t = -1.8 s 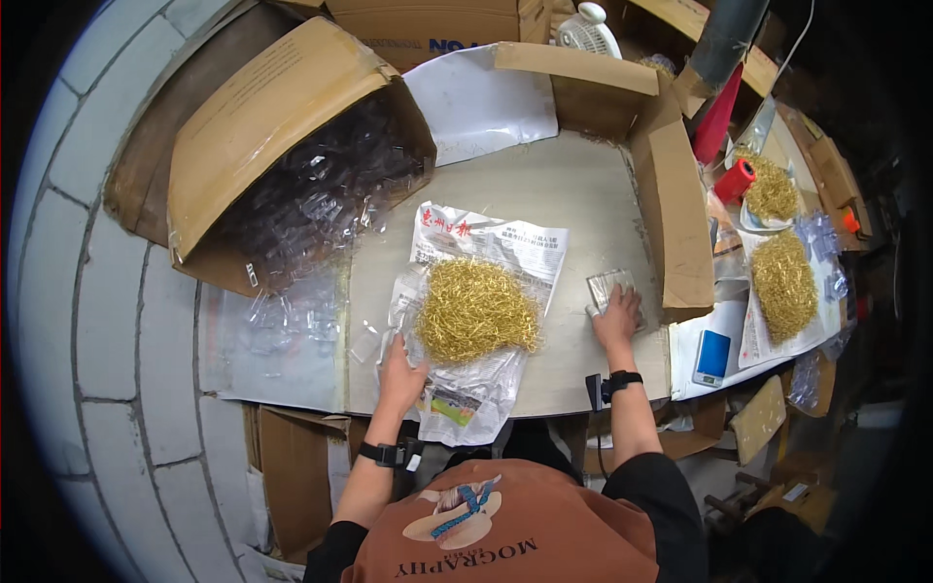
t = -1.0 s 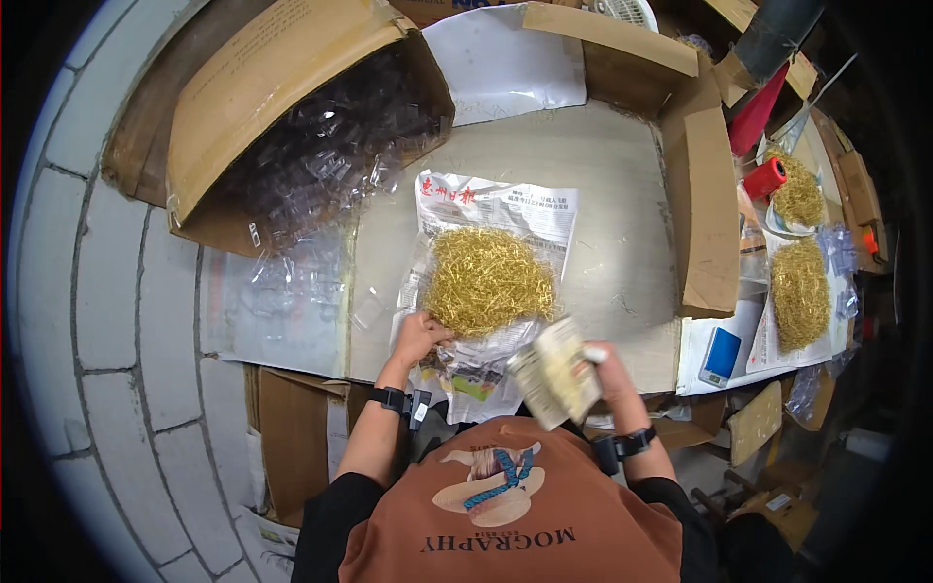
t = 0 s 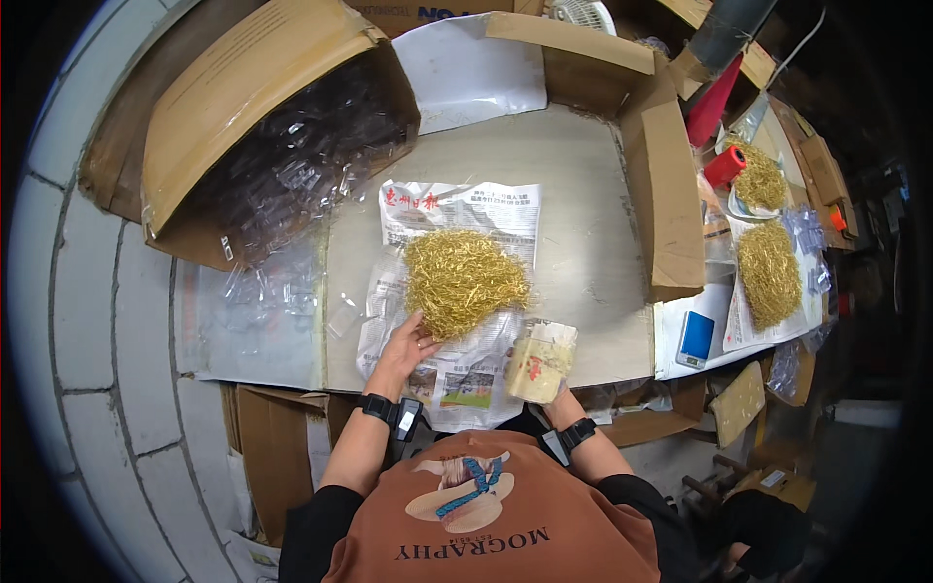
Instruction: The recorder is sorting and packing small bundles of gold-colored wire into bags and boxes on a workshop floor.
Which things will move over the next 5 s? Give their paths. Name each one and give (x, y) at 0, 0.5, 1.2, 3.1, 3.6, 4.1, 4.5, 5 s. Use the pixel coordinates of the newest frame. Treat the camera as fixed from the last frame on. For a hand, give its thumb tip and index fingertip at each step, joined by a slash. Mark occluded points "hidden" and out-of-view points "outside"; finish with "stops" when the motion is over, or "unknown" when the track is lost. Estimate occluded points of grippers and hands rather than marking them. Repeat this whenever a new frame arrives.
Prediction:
tangled pile of gold wire pins: (462, 280) (466, 267) (471, 278) (452, 251) (509, 111) (552, 194) (548, 206) (548, 206)
large newspaper sheet: (455, 308) (455, 308) (455, 308) (423, 310) (428, 305) (405, 304) (413, 301) (387, 262)
folded newspaper scoop: (541, 363) (519, 379) (505, 324) (508, 268) (595, 170) (589, 256) (572, 279) (587, 285)
left hand: (417, 312)/(429, 314) (430, 286)/(442, 289) (488, 339)/(493, 350) (485, 340)/(488, 322) (478, 368)/(485, 344) (374, 346)/(351, 330) (380, 336)/(378, 327) (359, 289)/(374, 247)
right hand: (548, 342)/(516, 342) (551, 349)/(518, 350) (501, 309)/(500, 321) (518, 242)/(507, 242) (579, 111)/(559, 112) (592, 234)/(587, 227) (563, 288)/(571, 271) (478, 318)/(477, 314)

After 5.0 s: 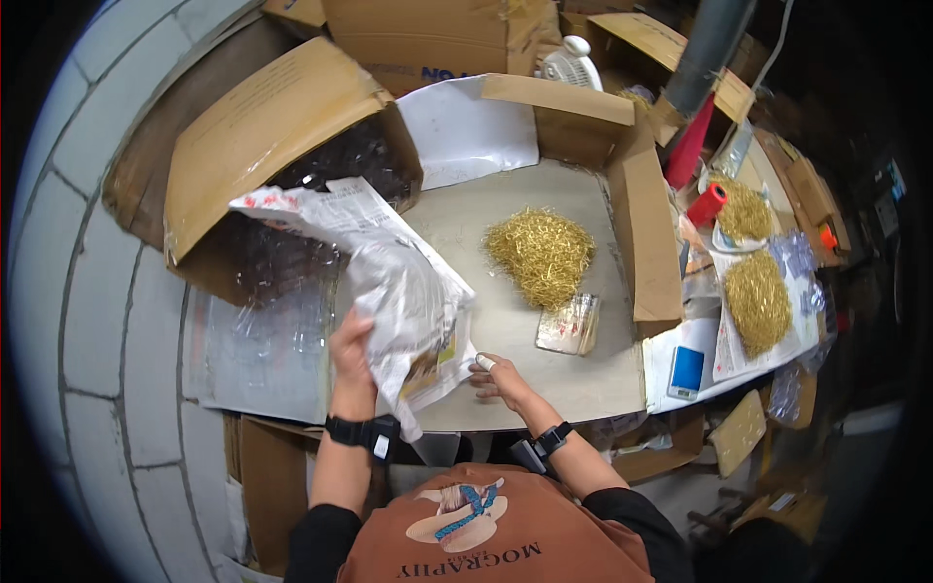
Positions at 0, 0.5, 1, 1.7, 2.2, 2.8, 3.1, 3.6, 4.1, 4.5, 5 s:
large newspaper sheet: (394, 299) (399, 307) (420, 406) (410, 429) (397, 437) (387, 459) (373, 425) (348, 433) outside outside outside
left hand: (368, 322)/(382, 287) (426, 402)/(427, 379) (407, 409)/(392, 366) (382, 435)/(370, 419) (362, 453)/(353, 434) (355, 475)/(344, 457) (346, 449)/(338, 431) (333, 462)/(322, 447) outside outside outside
right hand: (476, 359)/(476, 356) (436, 357)/(420, 346) (427, 408)/(409, 395) (491, 283)/(492, 280) (492, 301)/(490, 302) (496, 285)/(495, 283) (470, 327)/(469, 327) (346, 464)/(321, 450) (335, 479)/(337, 479) (412, 443)/(415, 439) (412, 464)/(410, 459)

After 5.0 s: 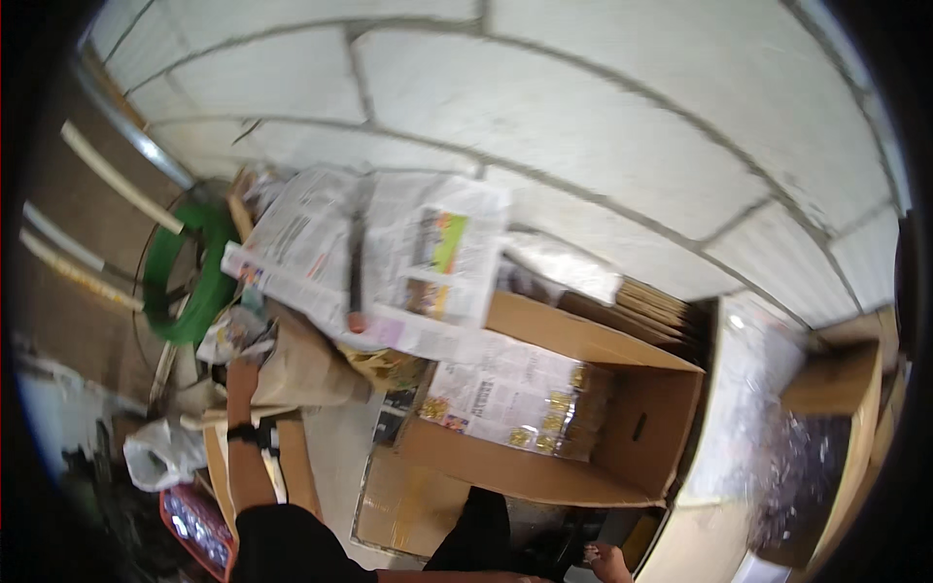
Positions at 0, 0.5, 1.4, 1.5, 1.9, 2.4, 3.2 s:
left hand: (253, 358)/(250, 359) (498, 342)/(499, 316) outside outside outside outside outside
right hand: (588, 550)/(588, 543) outside/(611, 573) outside outside outside outside outside

